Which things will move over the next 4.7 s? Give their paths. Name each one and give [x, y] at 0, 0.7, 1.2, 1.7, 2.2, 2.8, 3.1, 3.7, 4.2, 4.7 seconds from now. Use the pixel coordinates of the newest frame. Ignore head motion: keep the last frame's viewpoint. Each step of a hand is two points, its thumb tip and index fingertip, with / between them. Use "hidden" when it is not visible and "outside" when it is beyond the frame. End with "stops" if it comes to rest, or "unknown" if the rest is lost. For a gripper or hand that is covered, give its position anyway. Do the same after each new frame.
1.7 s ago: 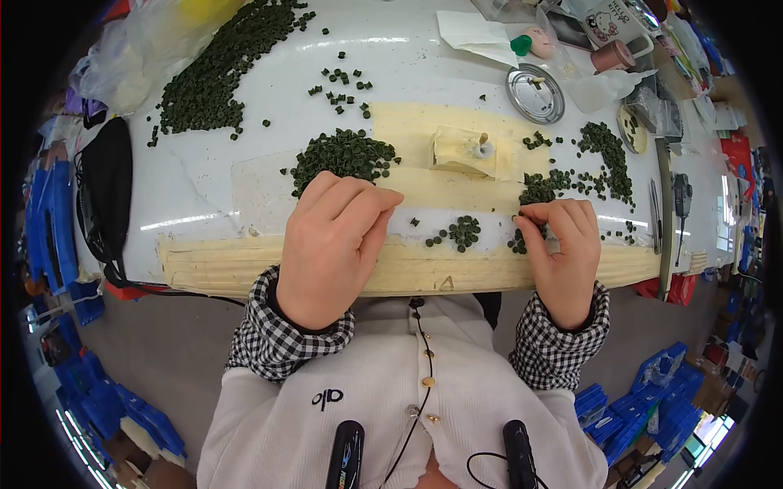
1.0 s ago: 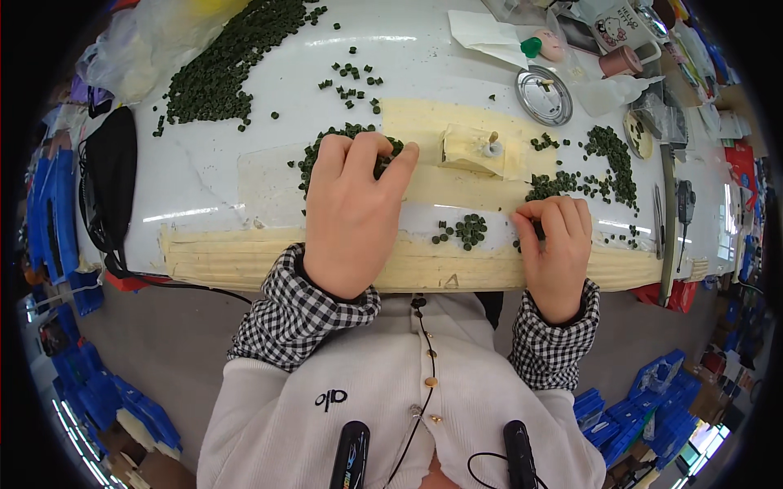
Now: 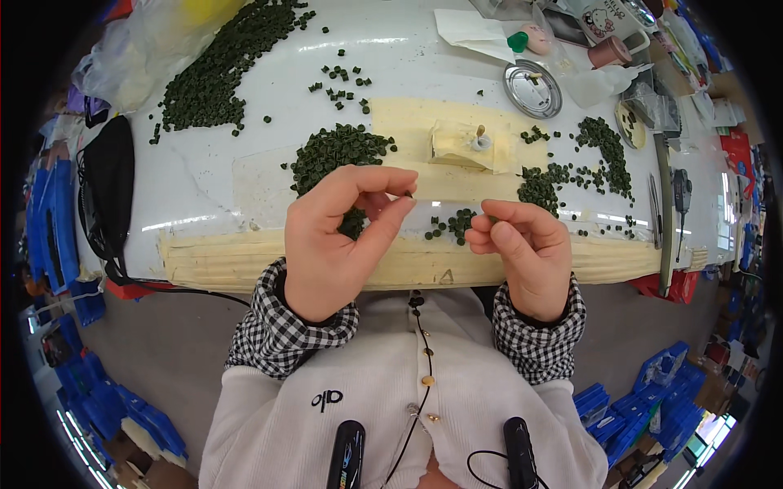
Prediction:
small dark green plastic cap: [410, 193] [424, 204] [433, 212] [439, 215] [445, 217] [442, 213] [439, 212] [439, 211] [440, 211] [437, 203]
small dark green plastic disc: hidden hidden [458, 216] [448, 212] [452, 212] [446, 213] [445, 212] [444, 211] [445, 211] [441, 203]
left hand: [401, 203]/[403, 182] [411, 218]/[427, 195] [420, 225]/[429, 202] [423, 231]/[427, 207] [424, 235]/[432, 215] [422, 228]/[431, 206] [423, 224]/[429, 200] [420, 223]/[427, 203] [416, 221]/[428, 201] [415, 217]/[423, 198]
right hand: [495, 227]/[482, 205] [479, 223]/[477, 204] [460, 226]/[463, 211] [449, 226]/[452, 209] [452, 226]/[452, 207] [445, 236]/[447, 209] [445, 239]/[447, 210] [447, 237]/[446, 208] [448, 237]/[446, 207] [459, 228]/[460, 194]

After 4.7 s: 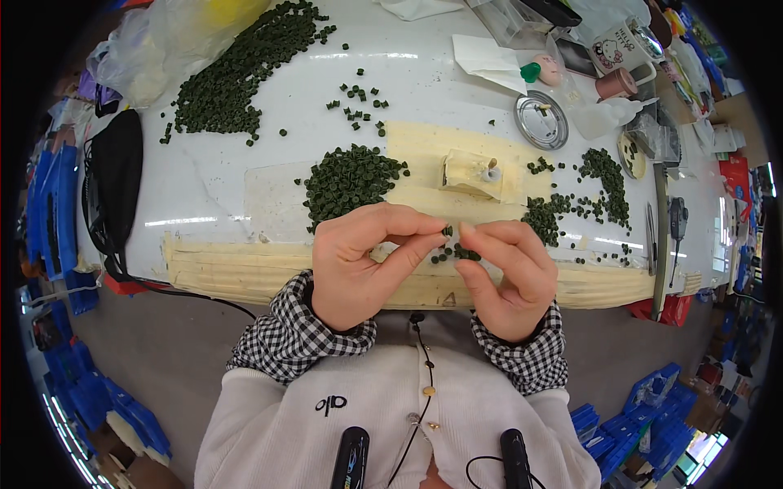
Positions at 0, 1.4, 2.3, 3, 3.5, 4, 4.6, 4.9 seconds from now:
needle applicator with tan handle: [492, 165] [485, 216] [497, 162] stops
right hand: [465, 254]/[470, 223] [505, 204]/[498, 195] [464, 253]/[461, 218] [461, 254]/[451, 225] stops

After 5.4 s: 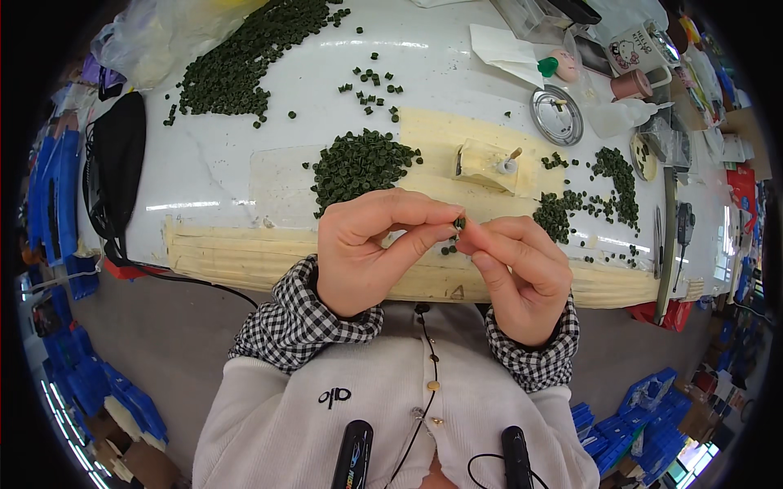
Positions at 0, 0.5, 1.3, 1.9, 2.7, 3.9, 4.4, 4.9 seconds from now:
small dark green plastic cap: hidden hidden hidden hidden hidden hidden [401, 186] [444, 231]
right hand: [473, 254]/[467, 221] [533, 221]/[536, 206] [464, 261]/[463, 223] [471, 251]/[474, 221] [536, 216]/[540, 207] [559, 227]/[565, 215] [528, 232]/[530, 219] [493, 241]/[486, 225]

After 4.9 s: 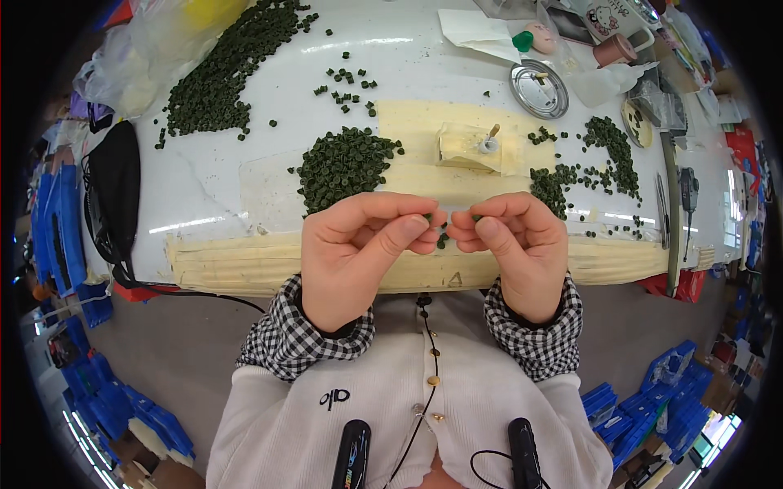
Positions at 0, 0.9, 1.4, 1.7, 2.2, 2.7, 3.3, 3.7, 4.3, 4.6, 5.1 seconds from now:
needle applicator with tan handle: [493, 132] [493, 132] [493, 132] [493, 132] [493, 132] [493, 132] [493, 132] [493, 132] [493, 132] [490, 132] [506, 199]
small dark green plastic cap: [427, 219] [439, 214] [447, 221] [449, 220] [441, 210] [438, 211] [443, 215] [443, 214] [439, 204] stops
small dark green plastic disc: [477, 218] [461, 203] [457, 216] [455, 216] [445, 210] [443, 210] [448, 214] [448, 213] [445, 203] [445, 201] [449, 205]
left hand: [411, 223]/[426, 200] [428, 224]/[436, 200] [432, 234]/[435, 209] [435, 235]/[439, 212] [429, 223]/[435, 203] [425, 226]/[430, 205] [428, 233]/[432, 207] [428, 231]/[432, 206] [427, 221]/[430, 197] stops
right hand: [482, 224]/[473, 208] [464, 217]/[466, 200] [463, 221]/[469, 207] [459, 225]/[466, 211] [454, 229]/[454, 205] [452, 235]/[449, 209] [455, 238]/[450, 211] [456, 237]/[450, 209] [511, 159]/[523, 131] [501, 139]/[504, 125] [502, 193]/[517, 174]

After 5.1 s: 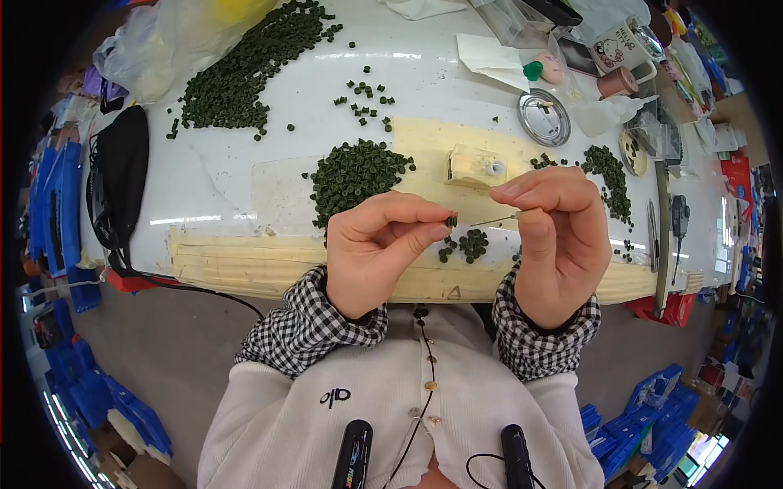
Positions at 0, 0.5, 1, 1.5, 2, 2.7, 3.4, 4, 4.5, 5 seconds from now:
translucent glue squeeze bottle: [596, 116] [596, 116] [596, 116] [596, 116] [596, 116] [596, 116] [594, 205] [580, 195] [582, 195] [618, 138]
needle applicator with tan handle: [511, 218] [484, 214] [523, 154] [498, 156] stops
left hand: [433, 234]/[442, 216] [435, 234]/[441, 217] [433, 233]/[439, 214] [429, 228]/[436, 208] [430, 229]/[438, 211] [431, 250]/[452, 230] [358, 221]/[354, 208] [399, 225]/[404, 208] [396, 222]/[396, 212] [399, 232]/[402, 219]
right hand: [508, 212]/[521, 196] [499, 210]/[494, 196] [531, 149]/[539, 148] [476, 239]/[474, 210] [458, 256]/[456, 216] [596, 118]/[617, 119] [588, 214]/[603, 187] [591, 210]/[590, 174] [593, 210]/[592, 173] [605, 140]/[615, 124]

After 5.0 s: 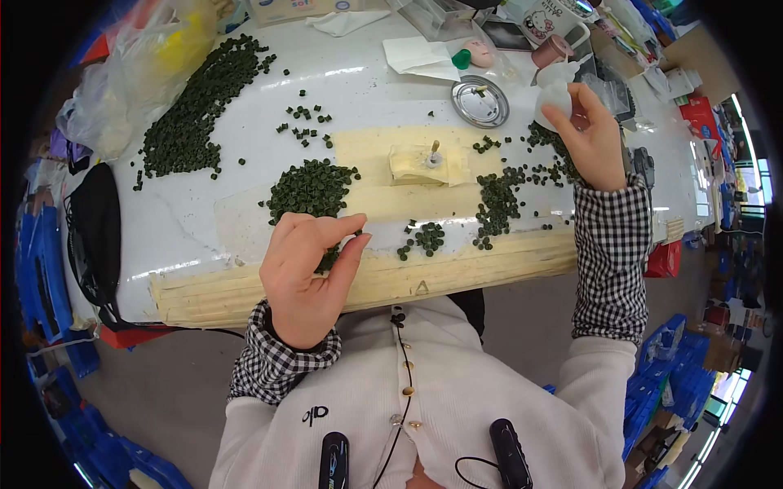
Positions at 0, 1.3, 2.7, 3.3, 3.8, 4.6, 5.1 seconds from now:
translucent glue squeeze bottle: [554, 104] [522, 90] stops
small dark green plastic cap: [360, 232] [312, 219] [397, 229] [393, 229] [393, 229] [401, 225] [396, 217]
left hand: [355, 240]/[353, 226] [306, 232]/[305, 208] [388, 247]/[389, 224] [383, 241]/[385, 221] [383, 244]/[387, 223] [390, 244]/[393, 220] [387, 235]/[390, 212]
right hand: [546, 110]/[554, 92] [491, 206]/[495, 198] [410, 235]/[411, 219] [406, 250]/[398, 227] [408, 251]/[401, 228] [414, 249]/[407, 224] [451, 153]/[453, 129]

